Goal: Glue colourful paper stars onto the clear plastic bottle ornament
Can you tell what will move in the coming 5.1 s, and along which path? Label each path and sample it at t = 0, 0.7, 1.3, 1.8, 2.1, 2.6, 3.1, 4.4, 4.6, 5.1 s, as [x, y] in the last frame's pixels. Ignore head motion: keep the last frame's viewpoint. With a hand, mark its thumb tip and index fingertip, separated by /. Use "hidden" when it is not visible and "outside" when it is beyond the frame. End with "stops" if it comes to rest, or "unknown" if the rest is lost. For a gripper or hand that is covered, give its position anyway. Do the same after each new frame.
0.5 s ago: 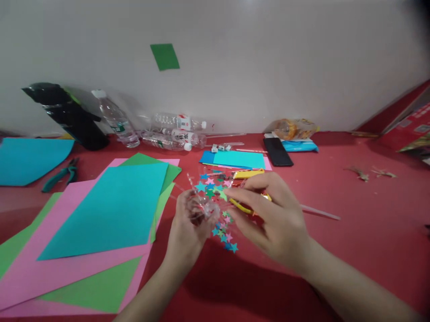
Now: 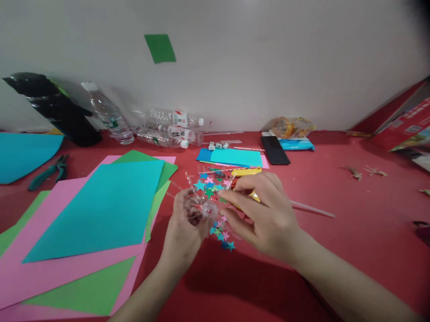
left hand: [213, 211]/[195, 192] [215, 213]/[196, 193] [213, 213]/[194, 193] [206, 209]/[190, 189] [206, 206]/[191, 191] [205, 209]/[192, 192] [204, 211]/[193, 192] [211, 213]/[196, 194] [211, 213]/[196, 194] [215, 214]/[200, 196]
right hand: [228, 207]/[222, 197] [227, 203]/[223, 208] [229, 210]/[225, 199] [238, 199]/[227, 193] [222, 219]/[214, 207] [210, 222]/[209, 206] [209, 222]/[207, 204] [222, 209]/[214, 207] [222, 214]/[216, 212] [229, 199]/[226, 201]

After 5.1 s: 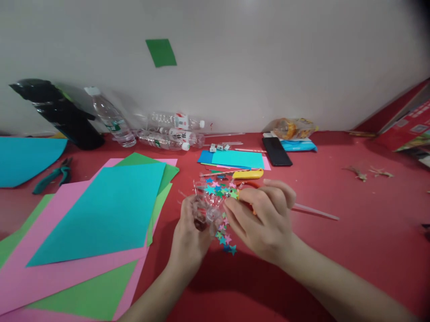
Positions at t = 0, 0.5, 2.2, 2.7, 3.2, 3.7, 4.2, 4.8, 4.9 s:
clear plastic bottle ornament with paper stars: [208, 201] [208, 201] [199, 201] [198, 198] [199, 195] [198, 199] [196, 196] stops
left hand: [217, 217]/[201, 199] [217, 217]/[203, 200] [200, 211]/[191, 191] [178, 209]/[177, 182] [189, 204]/[194, 192] [178, 202]/[171, 191] [158, 187]/[166, 188] [166, 192]/[167, 189] [175, 198]/[170, 191]
right hand: [231, 203]/[228, 204] [229, 209]/[224, 212] [229, 202]/[223, 187] [230, 202]/[225, 188] [238, 193]/[232, 185] [236, 198]/[223, 197] [231, 215]/[218, 219] [232, 191]/[223, 188] [225, 191]/[215, 186]

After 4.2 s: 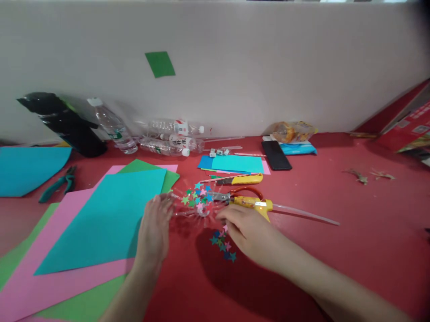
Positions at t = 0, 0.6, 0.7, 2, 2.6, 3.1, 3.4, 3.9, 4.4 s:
clear plastic bottle ornament with paper stars: [196, 204] [198, 203] [196, 202] hidden [201, 207] [205, 212] [203, 209] [198, 208] [197, 207]
left hand: [159, 195]/[167, 195] [167, 200]/[168, 196] [176, 206]/[171, 199] unknown
right hand: [230, 222]/[218, 227] [232, 199]/[223, 196] [224, 198]/[215, 194] [226, 219]/[225, 224] [237, 214]/[229, 223] [229, 215]/[220, 216] [232, 215]/[226, 223] [229, 223]/[230, 233] [219, 222]/[211, 223]

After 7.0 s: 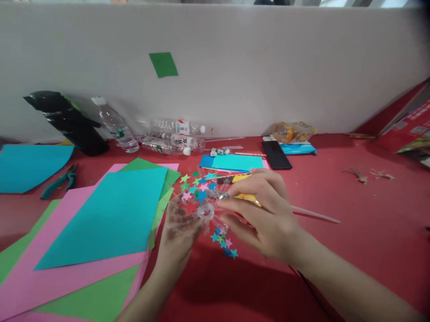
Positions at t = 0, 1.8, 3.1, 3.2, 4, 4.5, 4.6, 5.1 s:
right hand: [226, 212]/[221, 207] [236, 208]/[230, 206] [228, 210]/[222, 209] [227, 211]/[222, 213] [236, 207]/[226, 203] [231, 214]/[226, 220] [232, 214]/[224, 220] [226, 222]/[222, 233]

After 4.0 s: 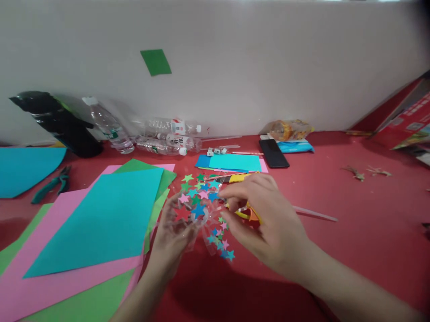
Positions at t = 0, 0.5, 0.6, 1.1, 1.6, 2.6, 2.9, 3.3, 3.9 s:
left hand: [203, 222]/[192, 214] [200, 221]/[189, 198] [200, 220]/[189, 199] [199, 217]/[183, 194] [203, 218]/[190, 194] [203, 219]/[191, 208] [205, 218]/[192, 202] stops
right hand: [230, 209]/[220, 206] [226, 217]/[220, 223] [226, 216]/[218, 223] [220, 225]/[216, 237] [218, 220]/[209, 224] [235, 205]/[226, 198] [241, 200]/[231, 202] [231, 217]/[222, 213] [224, 212]/[214, 198]

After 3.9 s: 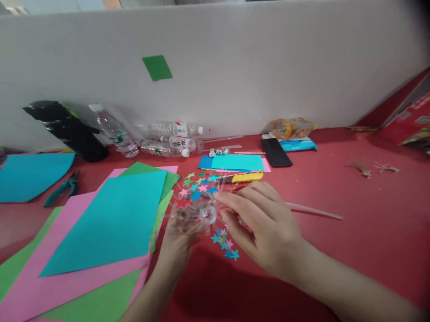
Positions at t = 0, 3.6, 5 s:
left hand: [209, 219]/[194, 205] [191, 214]/[180, 197] [195, 243]/[198, 250]
right hand: [227, 211]/[216, 198] [233, 196]/[224, 185] [245, 195]/[247, 201]

